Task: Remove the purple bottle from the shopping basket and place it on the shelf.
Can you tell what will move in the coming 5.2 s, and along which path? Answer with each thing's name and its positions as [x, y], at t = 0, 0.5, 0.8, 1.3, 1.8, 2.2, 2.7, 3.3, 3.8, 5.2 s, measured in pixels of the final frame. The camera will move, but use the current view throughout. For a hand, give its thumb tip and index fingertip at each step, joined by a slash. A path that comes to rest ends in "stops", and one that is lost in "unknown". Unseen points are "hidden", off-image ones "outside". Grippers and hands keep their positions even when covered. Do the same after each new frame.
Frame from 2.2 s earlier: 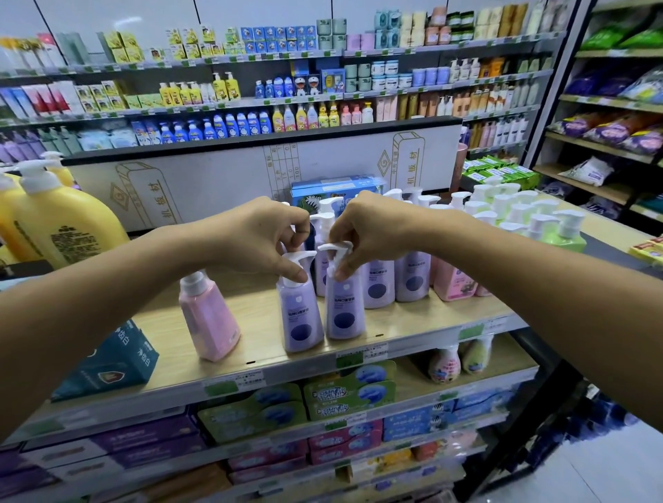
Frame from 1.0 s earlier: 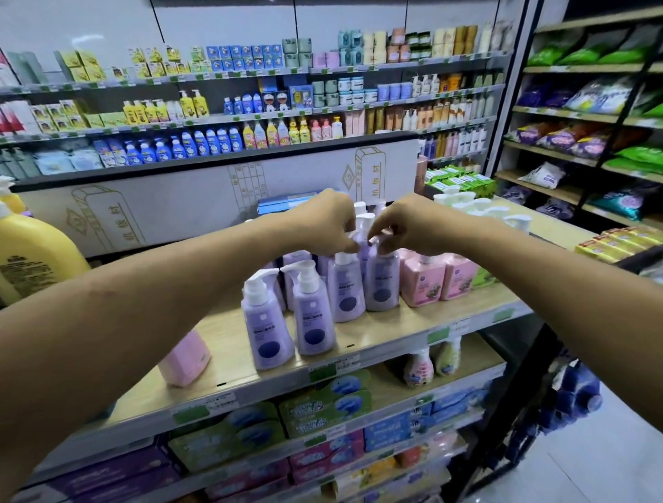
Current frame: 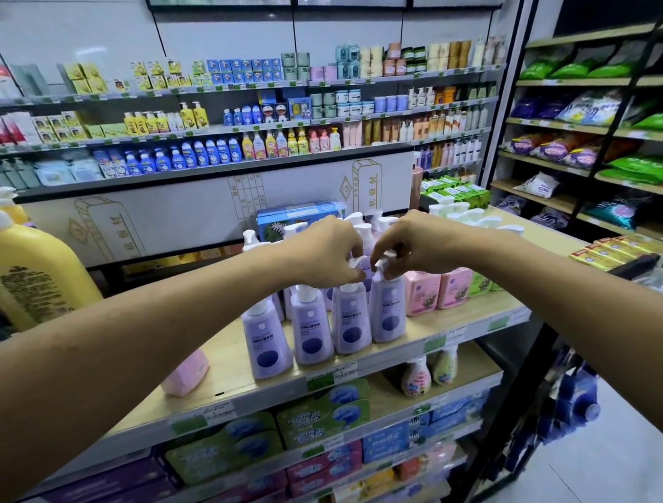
purple pump bottle: hidden [329, 267] [329, 270] [334, 288] [333, 288] [331, 281] stops
purple pump bottle: hidden [364, 256] [364, 260] [369, 275] [369, 274] [372, 269] stops
purple pump bottle: [260, 277] [260, 277] [260, 277] [260, 277] [260, 277] [260, 277] [260, 277] [260, 277] [260, 277] [249, 301]
left hand: [374, 269]/[360, 257] [337, 228]/[336, 218] [339, 244]/[327, 243] [353, 256]/[351, 247] [345, 260]/[347, 247] [329, 217]/[325, 210] [334, 227]/[325, 225] [340, 242]/[335, 233] [284, 216]/[275, 220] [261, 275]/[255, 270]
right hand: [381, 276]/[367, 264] [369, 224]/[359, 214] [363, 242]/[366, 240] [369, 259]/[366, 249] [377, 250]/[361, 240] [371, 210]/[352, 207] [358, 226]/[351, 221] [364, 235]/[355, 231] [317, 213]/[308, 213] [284, 227]/[291, 233]

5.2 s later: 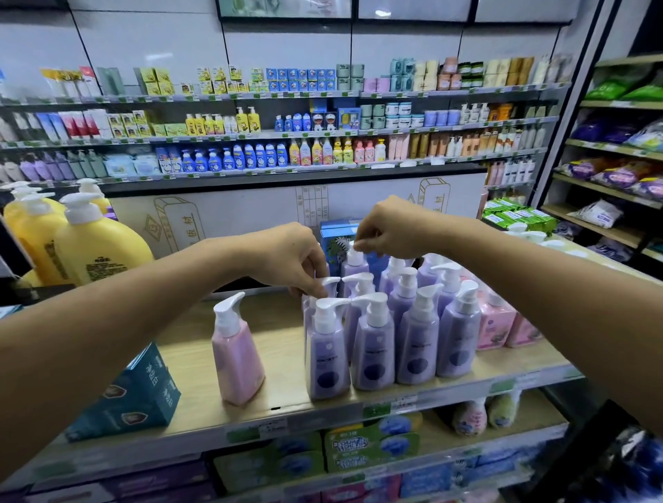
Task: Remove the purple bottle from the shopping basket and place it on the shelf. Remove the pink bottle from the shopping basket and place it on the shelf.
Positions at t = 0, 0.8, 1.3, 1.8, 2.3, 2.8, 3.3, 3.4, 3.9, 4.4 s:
purple pump bottle: hidden [316, 277] [315, 293] [314, 291] hidden hidden hidden hidden hidden hidden
purple pump bottle: [354, 272] [356, 280] [355, 287] [354, 286] hidden hidden hidden hidden hidden hidden
left hand: [329, 292]/[324, 286] [327, 255]/[323, 243] [330, 267]/[322, 262] [342, 242]/[328, 245] [562, 484]/[554, 474] outside outside outside outside outside
right hand: [354, 244]/[359, 250] [353, 264]/[362, 257] [355, 267]/[357, 263] [342, 258]/[341, 249] [640, 479]/[627, 473] outside outside outside outside outside

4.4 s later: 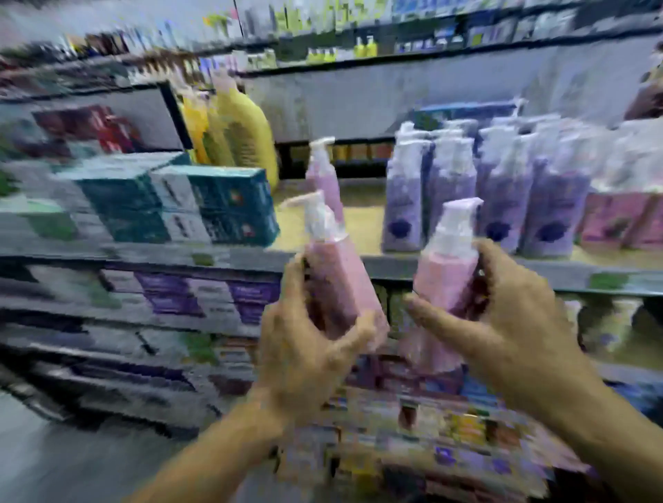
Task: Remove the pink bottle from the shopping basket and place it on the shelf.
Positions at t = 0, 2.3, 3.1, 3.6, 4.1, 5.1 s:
pink pump bottle: [342, 282] hidden hidden [324, 206] stops
pink pump bottle: [440, 301] hidden hidden [361, 205] stops
pink pump bottle: outside outside outside [465, 418] [246, 20] [309, 183]
pink pump bottle: hidden outside outside [556, 418] [306, 17] [354, 166]
left hand: [374, 321]/[334, 258] outside outside [501, 425]/[454, 376] outside [291, 124]/[300, 94]
right hand: [402, 304]/[442, 281] outside outside [523, 429]/[548, 365] outside [351, 110]/[350, 101]

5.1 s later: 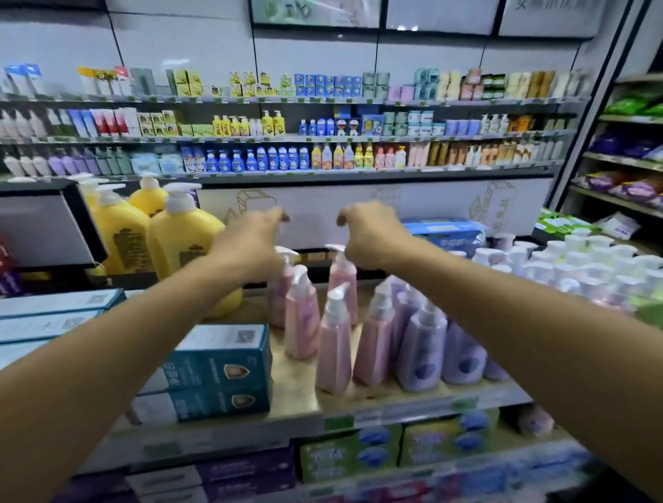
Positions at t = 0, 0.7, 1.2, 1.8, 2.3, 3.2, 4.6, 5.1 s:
pink pump bottle: hidden hidden outside outside [432, 150] [256, 266] hidden hidden
pink pump bottle: outside outside outside outside [602, 95] [372, 250] hidden hidden
left hand: [283, 257]/[287, 221] outside outside outside [480, 145]/[430, 126] [274, 267]/[263, 248] outside outside
right hand: [353, 244]/[345, 230] outside outside outside [572, 163]/[522, 149] [360, 252]/[371, 237] outside outside

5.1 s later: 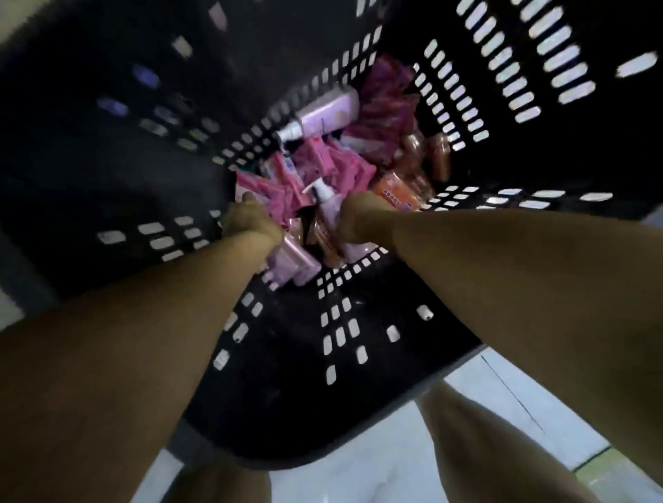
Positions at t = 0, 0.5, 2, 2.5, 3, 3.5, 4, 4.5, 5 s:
pink pump bottle: [278, 259] [287, 273] hidden hidden hidden hidden hidden hidden hidden
pink pump bottle: [302, 264] [302, 264] [302, 264] [302, 264] [302, 264] [302, 264] [302, 264] [287, 274] [297, 273]
pink pump bottle: [325, 113] [325, 113] [325, 113] [325, 113] [325, 113] [325, 113] [325, 113] [294, 140] [297, 147]
left hand: [270, 232]/[251, 203] [266, 264]/[253, 239] unknown
right hand: [341, 232]/[346, 223] [317, 225]/[349, 197] unknown

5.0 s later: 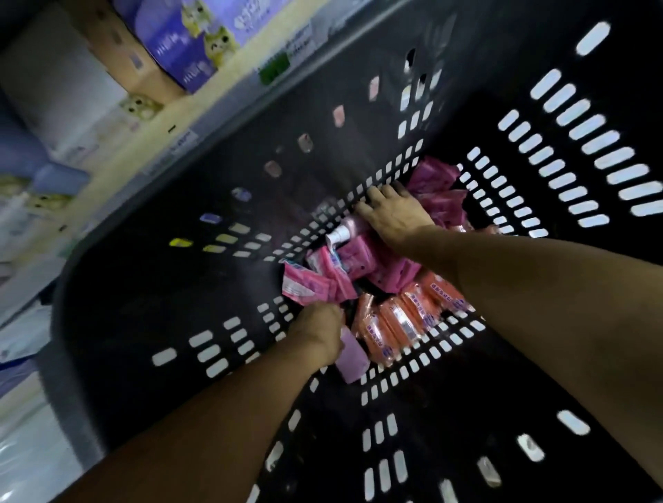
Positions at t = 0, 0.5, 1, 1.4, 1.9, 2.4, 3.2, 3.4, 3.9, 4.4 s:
pink pump bottle: [357, 225] [406, 224] hidden hidden hidden hidden hidden hidden hidden hidden
right hand: [374, 217]/[354, 199] [405, 229]/[394, 193] unknown

